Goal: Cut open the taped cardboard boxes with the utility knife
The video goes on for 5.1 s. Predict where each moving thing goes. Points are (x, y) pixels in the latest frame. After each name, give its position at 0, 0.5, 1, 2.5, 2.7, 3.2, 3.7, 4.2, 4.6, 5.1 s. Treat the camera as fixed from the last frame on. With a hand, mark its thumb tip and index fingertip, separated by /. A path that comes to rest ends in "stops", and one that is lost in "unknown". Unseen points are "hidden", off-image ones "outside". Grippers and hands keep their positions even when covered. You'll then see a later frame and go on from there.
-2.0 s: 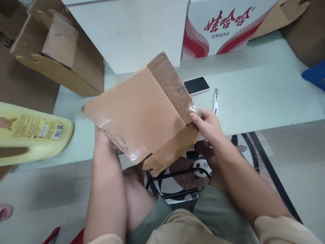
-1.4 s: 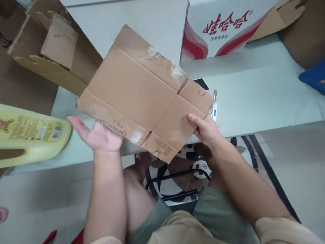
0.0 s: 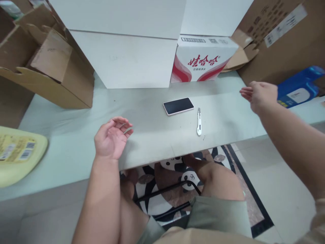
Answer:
brown cardboard box: (50, 69) (50, 69) (50, 74) (161, 138) (145, 123) (165, 116) (152, 132) (147, 133) (147, 133) (152, 128)
white utility knife: (199, 122) (199, 122) (199, 122) (199, 122) (199, 122) (199, 122) (199, 122) (199, 122) (197, 126) (210, 133)
left hand: (113, 119)/(120, 122) (80, 132)/(89, 134) (71, 132)/(79, 134) (124, 122)/(128, 120) (101, 119)/(106, 117) (137, 126)/(149, 141) (128, 125)/(128, 118) (133, 129)/(124, 114) (134, 127)/(125, 114) (139, 126)/(129, 114)
right hand: (247, 86)/(246, 87) (142, 93)/(136, 90) (63, 101)/(59, 99) (191, 147)/(190, 127) (189, 139)/(179, 131) (183, 152)/(185, 128) (179, 152)/(170, 133) (189, 136)/(185, 125) (195, 138)/(195, 136) (197, 154)/(208, 143)

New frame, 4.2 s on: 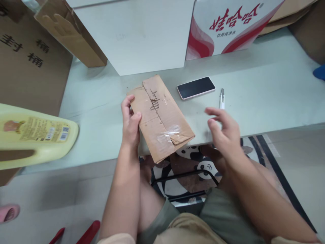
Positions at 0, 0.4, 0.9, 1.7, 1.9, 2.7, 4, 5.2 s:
brown cardboard box: (159, 119) (161, 118) (166, 114) (165, 114) (166, 114) (165, 114) (182, 105) (192, 104)
white utility knife: (222, 102) (218, 110) (239, 115) (220, 138) (224, 139) (256, 117) (228, 109) (228, 109)
left hand: (141, 112)/(133, 98) (142, 110)/(134, 97) (147, 109)/(138, 97) (146, 112)/(139, 97) (146, 112)/(139, 97) (144, 110)/(137, 96) (157, 131)/(154, 102) (150, 116)/(154, 118)
right hand: (207, 121)/(202, 108) (214, 125)/(215, 122) (216, 142)/(233, 129) (225, 135)/(212, 132) (221, 136)/(211, 132) (264, 118)/(254, 114) (212, 124)/(216, 102) (221, 115)/(203, 116)

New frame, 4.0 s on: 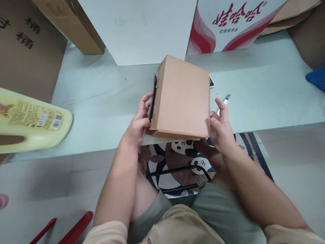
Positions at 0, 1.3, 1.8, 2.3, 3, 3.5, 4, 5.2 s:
brown cardboard box: (180, 98) (189, 98) (179, 94) (161, 114) (171, 99) outside (284, 6) (284, 6)
brown cardboard box: (71, 25) (71, 25) (71, 25) (71, 25) (71, 25) (71, 25) (71, 25) (136, 121)
left hand: (154, 123)/(152, 94) (148, 106)/(152, 110) (134, 100)/(144, 107) (122, 95)/(132, 100) (117, 91)/(128, 94) (114, 95)/(127, 100) (102, 93)/(118, 101) (52, 107)/(87, 94)
right hand: (208, 118)/(214, 99) (217, 111)/(200, 111) (216, 107)/(208, 109) (208, 113)/(206, 117) (209, 125)/(207, 126) outside (263, 60)/(265, 61) (177, 119)/(183, 121)

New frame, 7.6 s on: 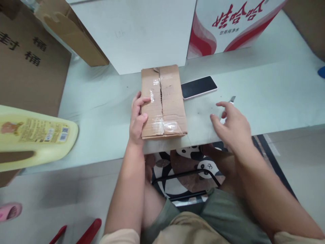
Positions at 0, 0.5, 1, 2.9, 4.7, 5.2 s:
brown cardboard box: (162, 103) (168, 101) (168, 102) (145, 93) (158, 132) (156, 134)
white utility knife: (229, 107) (235, 106) (239, 132) (227, 108) (233, 107) (233, 107)
left hand: (146, 112)/(148, 101) (161, 122)/(168, 113) (178, 136)/(178, 123) (113, 113)/(115, 122) unknown
right hand: (210, 116)/(213, 107) (227, 111)/(231, 112) (235, 134)/(223, 133) (211, 119)/(217, 109) (204, 124)/(193, 122) (198, 126)/(191, 127)

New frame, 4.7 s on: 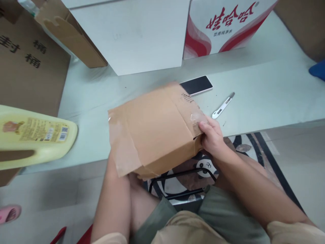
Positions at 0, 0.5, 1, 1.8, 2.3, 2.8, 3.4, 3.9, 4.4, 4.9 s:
brown cardboard box: (155, 130) (152, 132) (150, 130) (160, 84) outside (271, 22) stops
brown cardboard box: (71, 35) (71, 35) (71, 35) (71, 35) (71, 35) (71, 35) (71, 35) (69, 37) (142, 116) (164, 113)
right hand: (198, 121)/(188, 119) (193, 123)/(187, 124) (191, 120)/(192, 112) (203, 115)/(203, 120) outside (257, 65)/(258, 63) (91, 67)/(84, 62) (66, 49)/(72, 55) (169, 120)/(178, 130) (199, 111)/(192, 106)

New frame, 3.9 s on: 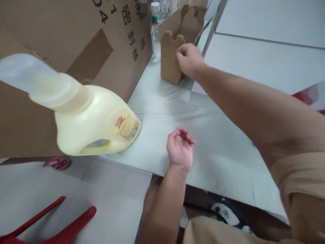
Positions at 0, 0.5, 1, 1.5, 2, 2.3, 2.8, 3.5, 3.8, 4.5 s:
brown cardboard box: (182, 44) (258, 166) (274, 169) (271, 170) (269, 167) (269, 173) (280, 182) (235, 163) (263, 129) (258, 152)
left hand: (175, 129)/(180, 133) (198, 140)/(199, 127) (258, 148)/(231, 138) (243, 145)/(228, 126) (245, 145)/(230, 126) (255, 148)/(231, 129) (259, 145)/(257, 144) (225, 136)/(234, 131) (226, 130)/(222, 135) (246, 156)/(234, 130)
right hand: (175, 53)/(176, 60) (310, 196)/(321, 217) outside/(323, 182) outside outside/(316, 191) outside/(312, 200) outside/(314, 200) (319, 188)/(279, 165) outside/(311, 179) (295, 204)/(284, 185)

